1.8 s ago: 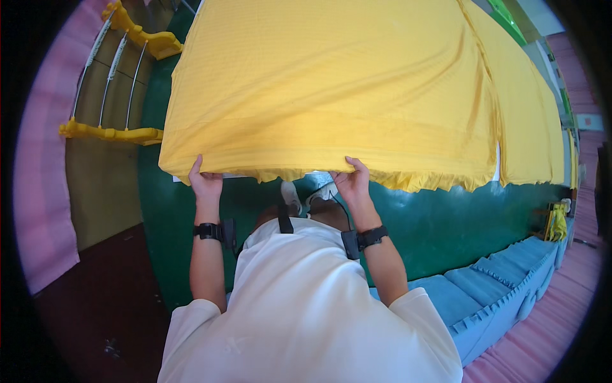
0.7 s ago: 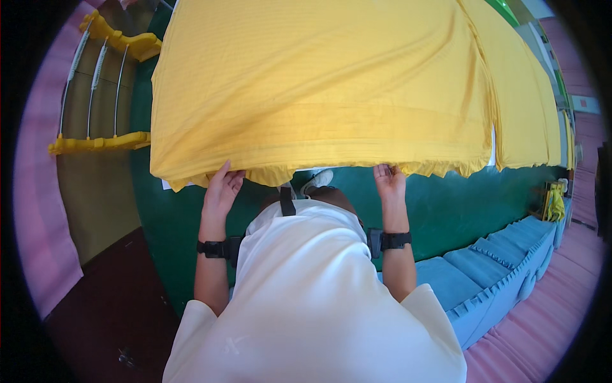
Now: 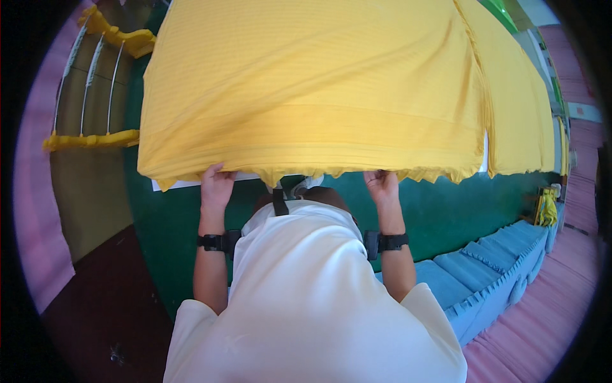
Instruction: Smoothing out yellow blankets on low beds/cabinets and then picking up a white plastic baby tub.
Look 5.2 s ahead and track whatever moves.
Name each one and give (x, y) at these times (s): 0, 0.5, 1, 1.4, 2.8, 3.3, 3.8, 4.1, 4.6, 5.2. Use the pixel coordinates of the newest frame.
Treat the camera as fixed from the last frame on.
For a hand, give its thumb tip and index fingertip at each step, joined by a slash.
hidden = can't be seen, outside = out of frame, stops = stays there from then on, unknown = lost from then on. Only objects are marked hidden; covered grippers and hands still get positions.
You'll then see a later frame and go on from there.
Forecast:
yellow blanket: (306, 72) (322, 79) (339, 83) (372, 78) (450, 78) (452, 88) (440, 93) (434, 88) (428, 85) (420, 86)
left hand: (219, 162)/(220, 151) (220, 162)/(219, 182) (216, 156)/(210, 174) (235, 158)/(219, 163) (417, 149)/(407, 155) (415, 166)/(411, 171) (412, 165)/(407, 166) (397, 167)/(392, 165) (374, 165)/(366, 164) (370, 152)/(361, 158)
right hand: (387, 159)/(380, 155) (421, 160)/(410, 160) (407, 156)/(404, 155) (408, 168)/(401, 171) (469, 162)/(469, 155) (478, 160)/(473, 144) (476, 161)/(468, 150) (474, 157)/(466, 148) (472, 138)/(462, 136) (476, 155)/(460, 164)

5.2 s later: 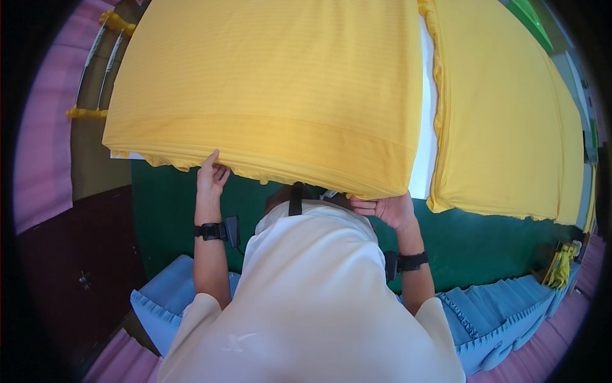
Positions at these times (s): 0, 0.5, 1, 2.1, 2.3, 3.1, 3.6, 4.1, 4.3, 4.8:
yellow blanket: (275, 72) (254, 64) (237, 59) (192, 71) (189, 72) (209, 65) (262, 55) (325, 59) (383, 89) (398, 78)
left hand: (216, 148)/(218, 154) (215, 143)/(218, 137) (225, 142)/(229, 133) (175, 140)/(181, 140) (174, 142)/(176, 135) (170, 139)/(174, 127) (183, 141)/(183, 151) (313, 155)/(313, 143) (389, 171)/(403, 161) (392, 158)/(406, 152)
right hand: (397, 170)/(360, 180) (370, 191)/(354, 180) (358, 161)/(354, 155) (304, 162)/(306, 149) (305, 162)/(307, 149) (279, 147)/(268, 142) (284, 164)/(272, 171) (382, 222)/(374, 222) (394, 246)/(388, 247) (407, 259)/(402, 259)

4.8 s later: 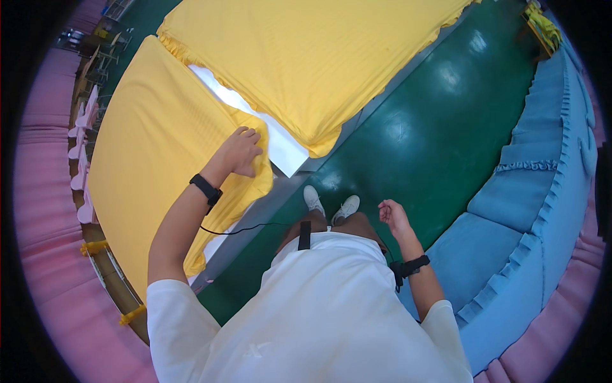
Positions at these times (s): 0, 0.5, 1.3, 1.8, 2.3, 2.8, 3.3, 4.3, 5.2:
yellow blanket: (163, 158) (152, 143) (147, 138) (144, 131) (144, 131) hidden hidden hidden hidden
left hand: (251, 168)/(257, 151) (249, 168)/(240, 155) (241, 137)/(233, 136) (282, 134)/(280, 133) (395, 122)/(393, 119) (430, 82)/(425, 81) (469, 50)/(465, 51) (494, 15)/(492, 15) outside
right hand: (386, 199)/(381, 205) (253, 171)/(251, 146) (254, 184)/(262, 166) (335, 178)/(335, 174) (460, 171)/(456, 172) (475, 171)/(473, 174) (497, 148)/(494, 147) (531, 76)/(528, 75) (527, 28)/(526, 27)

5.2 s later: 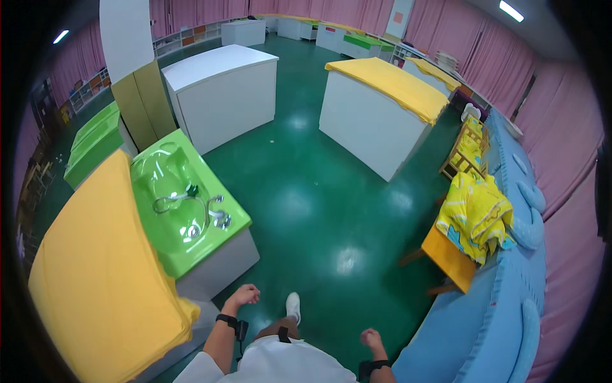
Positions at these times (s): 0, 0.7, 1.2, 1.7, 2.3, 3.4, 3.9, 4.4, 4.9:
left hand: (259, 289)/(259, 291) (303, 181)/(302, 185) (294, 141)/(295, 142) (298, 102)/(297, 104) (292, 70)/(292, 71) (309, 53)/(309, 53) (336, 50)/(335, 50) (350, 50)/(349, 50) (373, 50)/(373, 51)
right hand: (366, 332)/(363, 332) (390, 222)/(388, 223) (361, 154)/(360, 156) (340, 108)/(340, 109) (311, 74)/(311, 75) (331, 63)/(331, 64) (348, 59)/(348, 60) (367, 59)/(367, 60) (385, 60)/(385, 61)

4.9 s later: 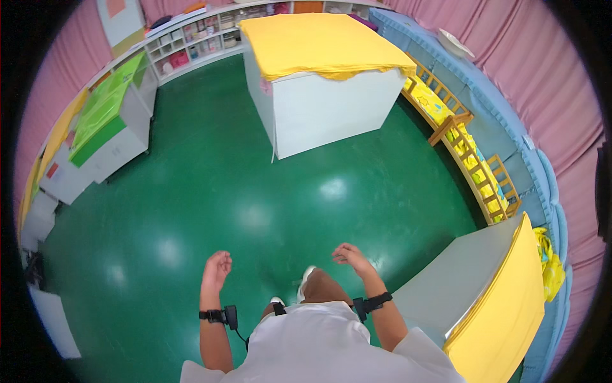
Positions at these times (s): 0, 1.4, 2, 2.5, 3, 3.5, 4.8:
yellow blanket: (320, 43) (321, 60) (322, 61) (320, 58) (319, 59) (318, 61) (345, 53)
left hand: (222, 250)/(225, 252) (304, 69)/(308, 74) (306, 62)/(307, 68) (307, 59)/(306, 61) (306, 64)/(304, 66) (305, 66)/(306, 71) (352, 64)/(350, 67)
right hand: (338, 247)/(336, 249) (346, 67)/(342, 77) (345, 66)/(341, 71) (348, 59)/(344, 59) (363, 64)/(358, 66) (367, 65)/(359, 65) (395, 67)/(393, 70)

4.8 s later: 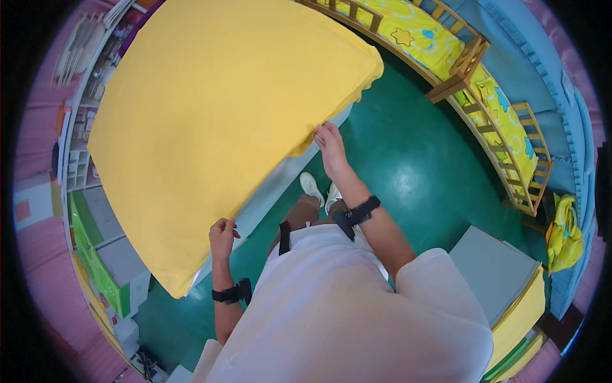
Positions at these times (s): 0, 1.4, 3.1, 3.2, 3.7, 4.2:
yellow blanket: (210, 120) (248, 44) (184, 146) stops
left hand: (232, 216)/(234, 226) (318, 112)/(312, 113) (361, 23)/(352, 27) (349, 12)/(341, 16) outside outside
right hand: (320, 124)/(318, 122) (347, 43)/(334, 45) (365, 6)/(367, 9) outside outside outside

